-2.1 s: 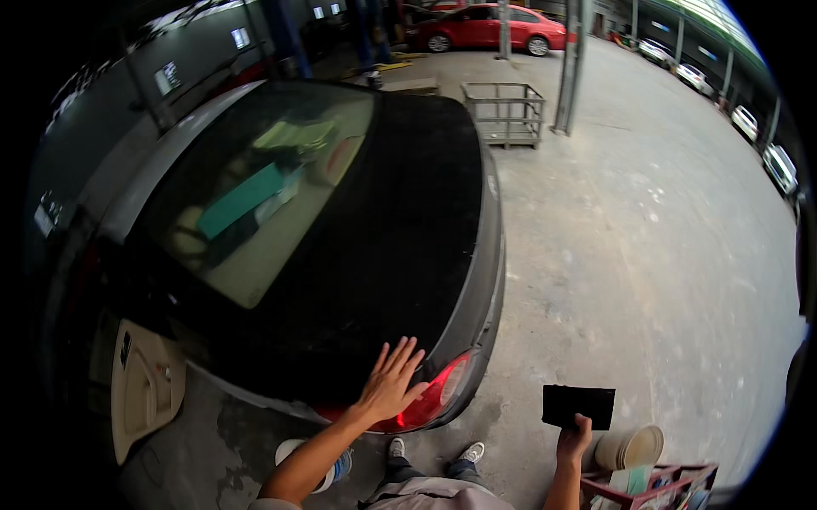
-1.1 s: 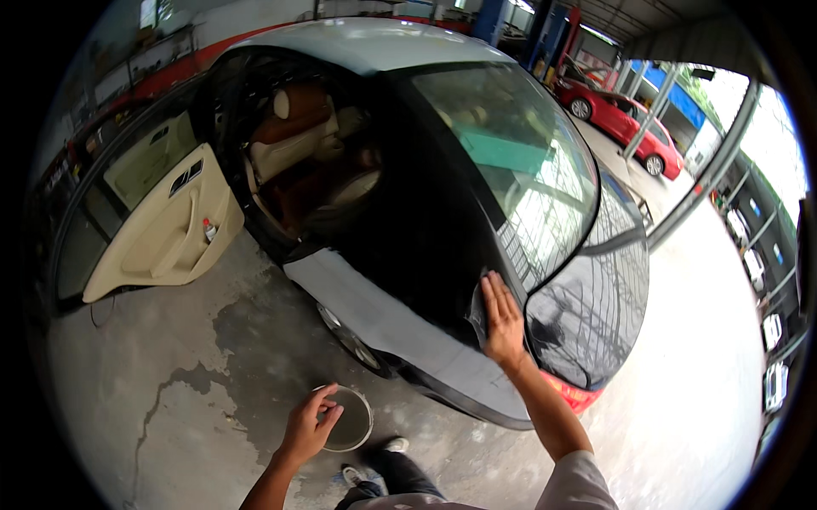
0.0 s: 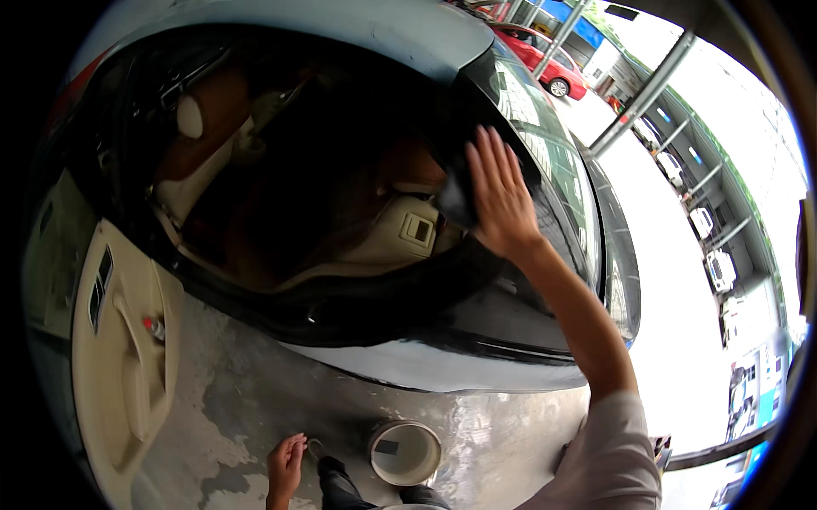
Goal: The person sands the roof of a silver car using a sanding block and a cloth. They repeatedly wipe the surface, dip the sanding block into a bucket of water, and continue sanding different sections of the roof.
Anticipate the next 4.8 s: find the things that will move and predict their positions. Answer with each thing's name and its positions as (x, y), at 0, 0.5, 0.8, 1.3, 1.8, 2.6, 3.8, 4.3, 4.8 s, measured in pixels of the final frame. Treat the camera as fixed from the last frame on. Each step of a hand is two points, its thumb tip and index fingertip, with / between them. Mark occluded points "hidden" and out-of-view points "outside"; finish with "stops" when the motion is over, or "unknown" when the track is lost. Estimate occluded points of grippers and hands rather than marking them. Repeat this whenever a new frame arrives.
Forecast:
dark grey sandpaper sheet: (470, 189) (484, 227) (408, 119) (382, 70) (414, 83) (471, 99) (391, 73) (443, 131) (540, 200)
left hand: (298, 442)/(300, 436) (232, 338)/(240, 335) (257, 70)/(264, 71) outside outside outside outside outside outside
right hand: (477, 206)/(476, 142) (481, 232)/(484, 179) (412, 141)/(409, 82) (389, 86)/(406, 35) (415, 107)/(444, 48) (447, 122)/(476, 63) (378, 99)/(413, 42) (421, 140)/(455, 91) (524, 203)/(556, 175)

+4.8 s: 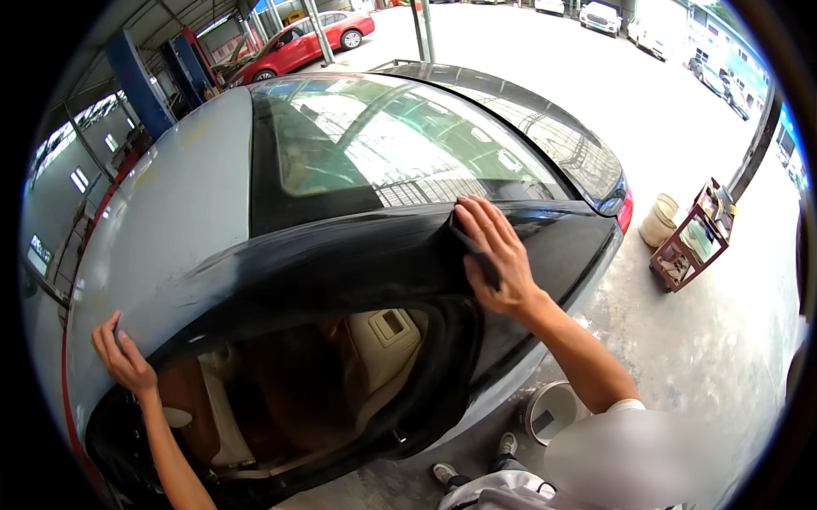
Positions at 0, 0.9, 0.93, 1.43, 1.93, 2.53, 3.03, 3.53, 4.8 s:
dark grey sandpaper sheet: (474, 245) (336, 286) (318, 289) (304, 191) (277, 212) (507, 198) (572, 210) (600, 201) (267, 324)
left hand: (118, 331)/(112, 313) (124, 337)/(118, 318) (127, 334)/(121, 315) (135, 335)/(127, 316) (134, 338)/(126, 320) (118, 346)/(114, 323) unknown
right hand: (464, 259)/(462, 209) (349, 300)/(344, 232) (348, 301)/(337, 233) (328, 195)/(324, 186) (286, 230)/(292, 214) (509, 204)/(499, 200) (572, 208)/(565, 206) (604, 178)/(593, 175) (269, 341)/(262, 282)

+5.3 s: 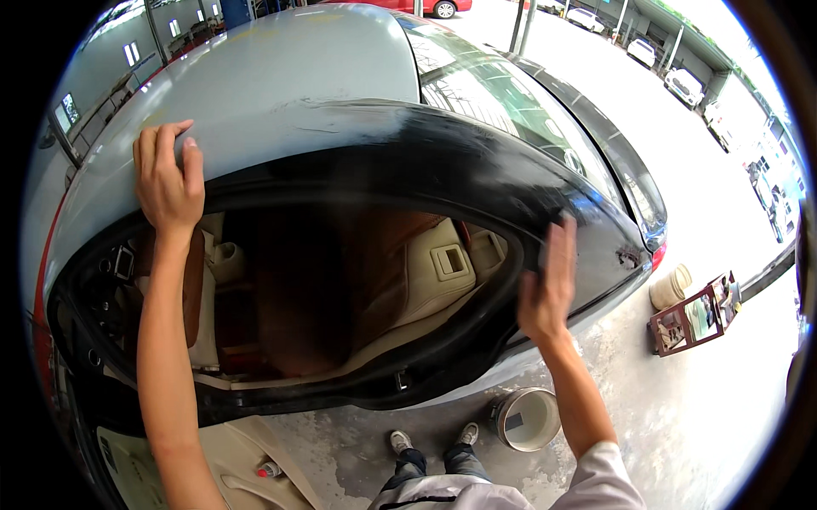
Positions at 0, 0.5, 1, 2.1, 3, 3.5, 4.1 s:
dark grey sandpaper sheet: (546, 255) (425, 221) (356, 158) (473, 224) (508, 330) (506, 329) (547, 299)
left hand: (185, 143)/(185, 125) (188, 144)/(187, 125) (193, 144)/(191, 125) (182, 145)/(181, 128) (144, 141)/(148, 124) (135, 135)/(141, 115) (136, 146)/(138, 128)
right hand: (528, 270)/(547, 226) (414, 236)/(425, 168) (363, 207)/(371, 119) (473, 240)/(494, 179) (481, 327)/(532, 298) (486, 318)/(534, 316) (528, 294)/(572, 288)

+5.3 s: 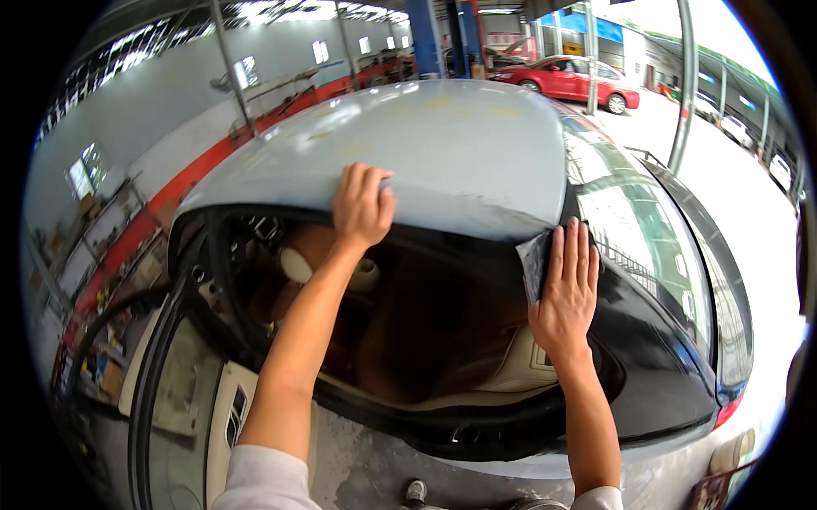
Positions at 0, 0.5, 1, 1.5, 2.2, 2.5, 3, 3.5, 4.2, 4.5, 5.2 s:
dark grey sandpaper sheet: (543, 264) (549, 301) (636, 440) (612, 487) (562, 469) (553, 440) (463, 273) (416, 268) (478, 291) (373, 250) (427, 256)
left hand: (381, 192)/(383, 178) (394, 199)/(393, 185) (399, 217)/(387, 184) (390, 382)/(389, 361) outside outside (334, 448)/(335, 445) (311, 358)/(317, 354) (298, 185)/(302, 175) stops
right hand: (552, 294)/(570, 234) (548, 316)/(567, 269) (620, 444)/(639, 424) (613, 489)/(613, 483) (568, 470)/(563, 462) (537, 452)/(544, 431) (455, 277)/(462, 231) (422, 280)/(431, 232) (466, 293)/(465, 246) (378, 265)/(378, 218) (441, 278)/(451, 222)

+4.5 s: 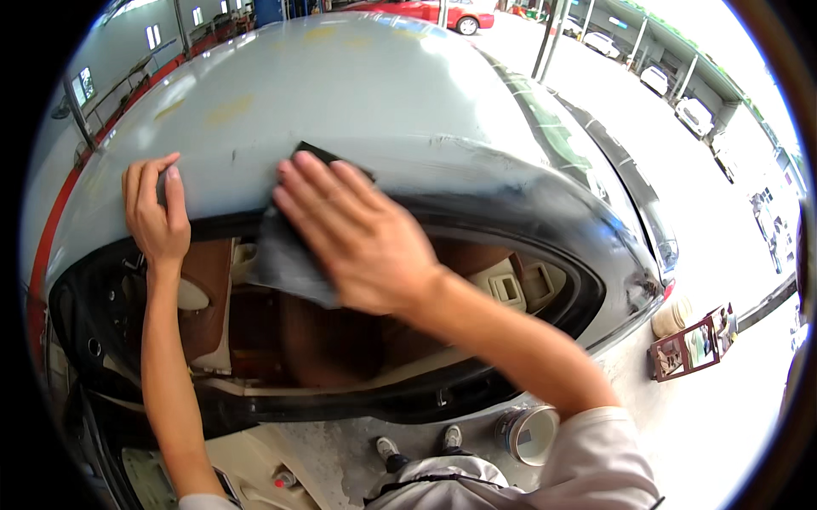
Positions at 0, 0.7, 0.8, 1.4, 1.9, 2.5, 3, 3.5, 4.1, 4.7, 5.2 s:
dark grey sandpaper sheet: (306, 236) (398, 220) (378, 207) (530, 219) (619, 248) (329, 251) (274, 253) (266, 266) (288, 241) (185, 262) (208, 262)
left hand: (167, 175)/(171, 161) (164, 169)/(169, 156) (164, 170)/(169, 157) (152, 174)/(158, 160) (157, 174)/(160, 161) (148, 186)/(147, 175) (117, 201)/(120, 192) (117, 199)/(124, 189) (121, 233)/(125, 203) (237, 399)/(238, 384) (274, 396)/(275, 383)
right hand: (322, 254)/(300, 184) (423, 243)/(425, 162) (396, 236)/(385, 152) (504, 234)/(509, 166) (602, 256)/(614, 210) (340, 269)/(309, 208) (270, 264)/(235, 208) (265, 267)/(239, 207) (293, 248)/(277, 179) (192, 271)/(157, 230) (223, 260)/(188, 221)

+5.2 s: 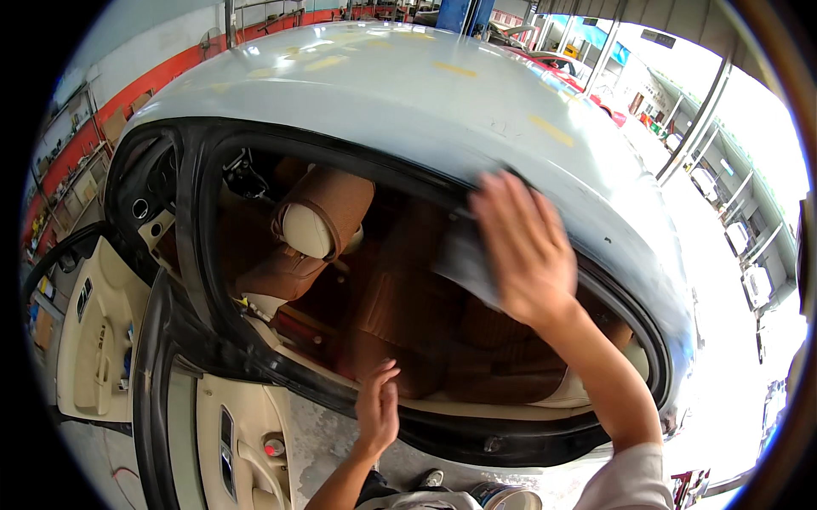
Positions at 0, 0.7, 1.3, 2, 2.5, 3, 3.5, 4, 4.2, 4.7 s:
dark grey sandpaper sheet: (485, 245) (566, 252) (673, 418) (658, 435) (571, 444) outside outside outside outside outside
left hand: (391, 384)/(397, 372) (377, 183)/(376, 148) (667, 303)/(665, 257) (486, 457)/(480, 446) outside outside outside outside outside outside
right hand: (503, 253)/(490, 194) (566, 265)/(577, 203) (670, 417)/(684, 392) (646, 447)/(648, 433) (571, 452)/(566, 447) outside outside outside/(496, 508) outside outside

